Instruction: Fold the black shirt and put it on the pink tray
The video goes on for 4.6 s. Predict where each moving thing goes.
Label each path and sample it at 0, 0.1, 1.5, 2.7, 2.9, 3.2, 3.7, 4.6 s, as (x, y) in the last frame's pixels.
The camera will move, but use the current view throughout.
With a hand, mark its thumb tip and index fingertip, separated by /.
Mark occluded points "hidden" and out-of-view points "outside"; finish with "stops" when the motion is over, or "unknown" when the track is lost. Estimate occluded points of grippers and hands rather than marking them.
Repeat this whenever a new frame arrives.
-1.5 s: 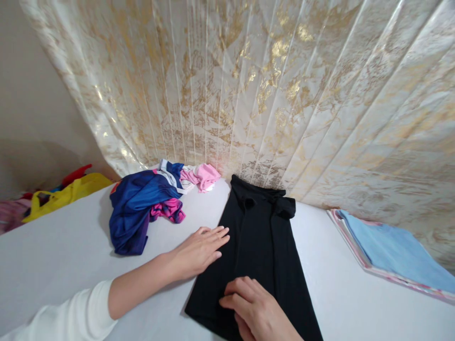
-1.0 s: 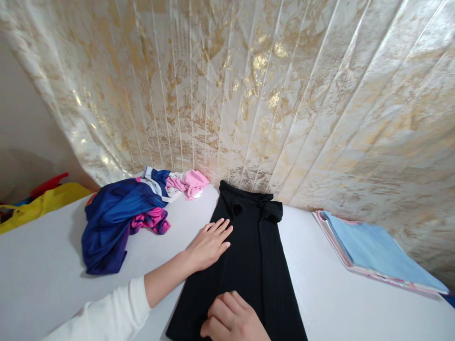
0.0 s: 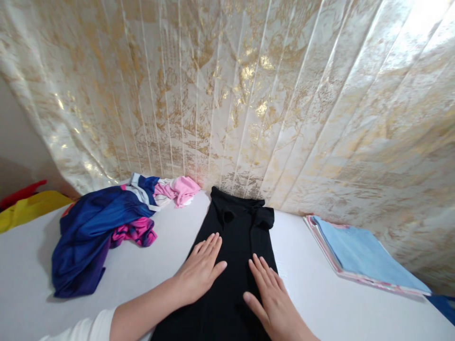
black shirt: (233, 267) (233, 267) (228, 258) (228, 263) stops
left hand: (225, 260)/(223, 237) (223, 251)/(223, 232) (207, 269)/(212, 245) (177, 327)/(201, 290) (164, 318)/(180, 307) (183, 324)/(190, 325) (184, 317)/(184, 330) (151, 311)/(165, 304)
right hand: (247, 289)/(247, 259) (251, 275)/(249, 251) (229, 291)/(240, 260) (249, 317)/(237, 292) (237, 331)/(225, 327) (225, 332)/(218, 335) (225, 326)/(221, 340) (202, 308)/(187, 303)

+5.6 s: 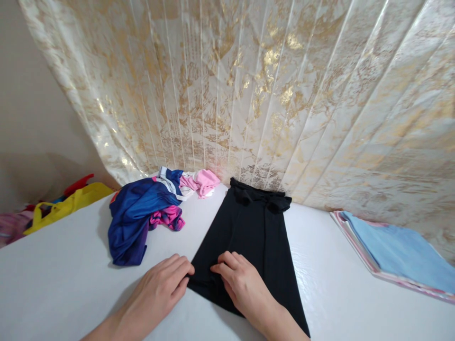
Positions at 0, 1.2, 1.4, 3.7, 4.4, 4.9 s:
black shirt: (252, 250) (253, 248) (253, 250) (249, 240) (250, 261) (250, 270)
left hand: (183, 274)/(192, 279) (249, 252)/(240, 225) (245, 249)/(243, 226) (266, 281)/(284, 263) (208, 298)/(230, 274) (203, 319)/(228, 291)
right hand: (227, 274)/(210, 272) (270, 255)/(269, 235) (267, 247)/(268, 231) (271, 243)/(270, 226) unknown

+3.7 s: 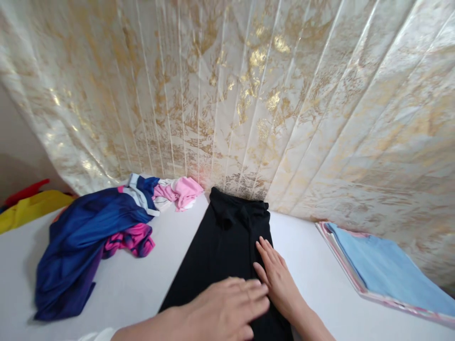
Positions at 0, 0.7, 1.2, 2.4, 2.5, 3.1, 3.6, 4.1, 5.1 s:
black shirt: (231, 265) (228, 299) (228, 310) (236, 257) (236, 258) (237, 257) (236, 256) stops
left hand: (248, 325)/(269, 299) outside/(201, 326) outside (221, 216)/(219, 210) (220, 214)/(218, 210) (216, 205)/(222, 204) (229, 215)/(233, 218) (221, 217)/(224, 217) (215, 208)/(220, 209)

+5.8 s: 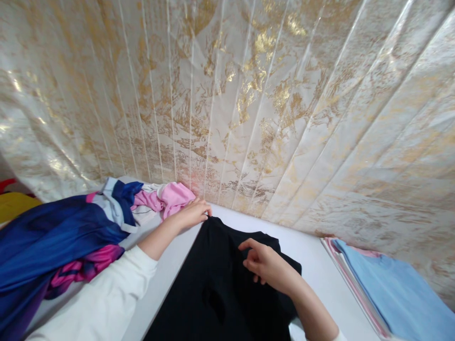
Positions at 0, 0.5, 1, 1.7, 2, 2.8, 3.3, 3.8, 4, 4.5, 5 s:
black shirt: (227, 289) (227, 292) (238, 293) (237, 285) (236, 285) (236, 290) (236, 291) (235, 293) (235, 293) (235, 292) (237, 285)
left hand: (206, 217)/(210, 217) (210, 217)/(217, 216) (216, 299)/(229, 293) (209, 307)/(224, 303) (205, 306)/(220, 308) (205, 287)/(218, 258) (190, 298)/(206, 290) (175, 333)/(209, 309) (174, 334)/(210, 308) (175, 330)/(210, 302) (191, 312)/(217, 296)
right hand: (248, 263)/(240, 252) (259, 256)/(248, 246) (253, 262)/(240, 258) (252, 254)/(249, 251) (252, 252)/(250, 250) (218, 253)/(215, 231) (221, 305)/(208, 295) (228, 295)/(216, 290) (225, 298)/(217, 288) (219, 302)/(210, 297) (282, 263)/(275, 248)

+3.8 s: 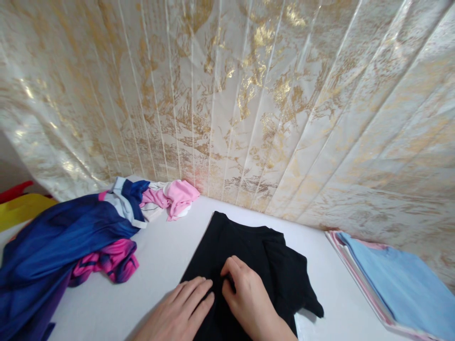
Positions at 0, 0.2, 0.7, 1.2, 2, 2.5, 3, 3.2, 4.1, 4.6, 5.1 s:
black shirt: (240, 282) (241, 282) (240, 281) (242, 275) (240, 280) (241, 279) (236, 289) (235, 293) (234, 278) (238, 276) (236, 281)
left hand: (185, 318)/(216, 297) (185, 318)/(217, 295) (185, 315)/(216, 290) (199, 299)/(223, 284) (231, 270)/(249, 257) (237, 255)/(244, 251) (217, 256)/(233, 247) (250, 314)/(262, 326) (265, 331)/(284, 316) (236, 294)/(247, 281) (233, 260)/(233, 266)
right hand: (233, 284)/(222, 279) (231, 287)/(223, 278) (225, 290)/(217, 286) (285, 255)/(279, 241) (286, 233)/(279, 226) (271, 232)/(262, 228) (272, 234)/(262, 229) (271, 235)/(260, 228) (266, 230)/(258, 224) (276, 232)/(269, 223) (246, 291)/(233, 265)

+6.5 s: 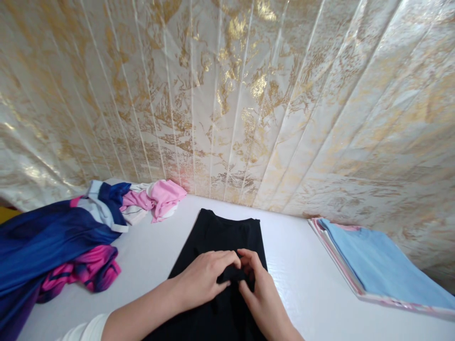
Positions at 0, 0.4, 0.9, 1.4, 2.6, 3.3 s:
left hand: (228, 280)/(234, 274) (229, 276)/(228, 279) (230, 275)/(228, 279) (228, 322)/(235, 284) (200, 250)/(206, 256) (214, 263)/(229, 255)
right hand: (244, 283)/(237, 255) (239, 282)/(234, 265) (249, 291)/(234, 267) (259, 288)/(241, 285) (240, 302)/(226, 301) (241, 287)/(231, 291)

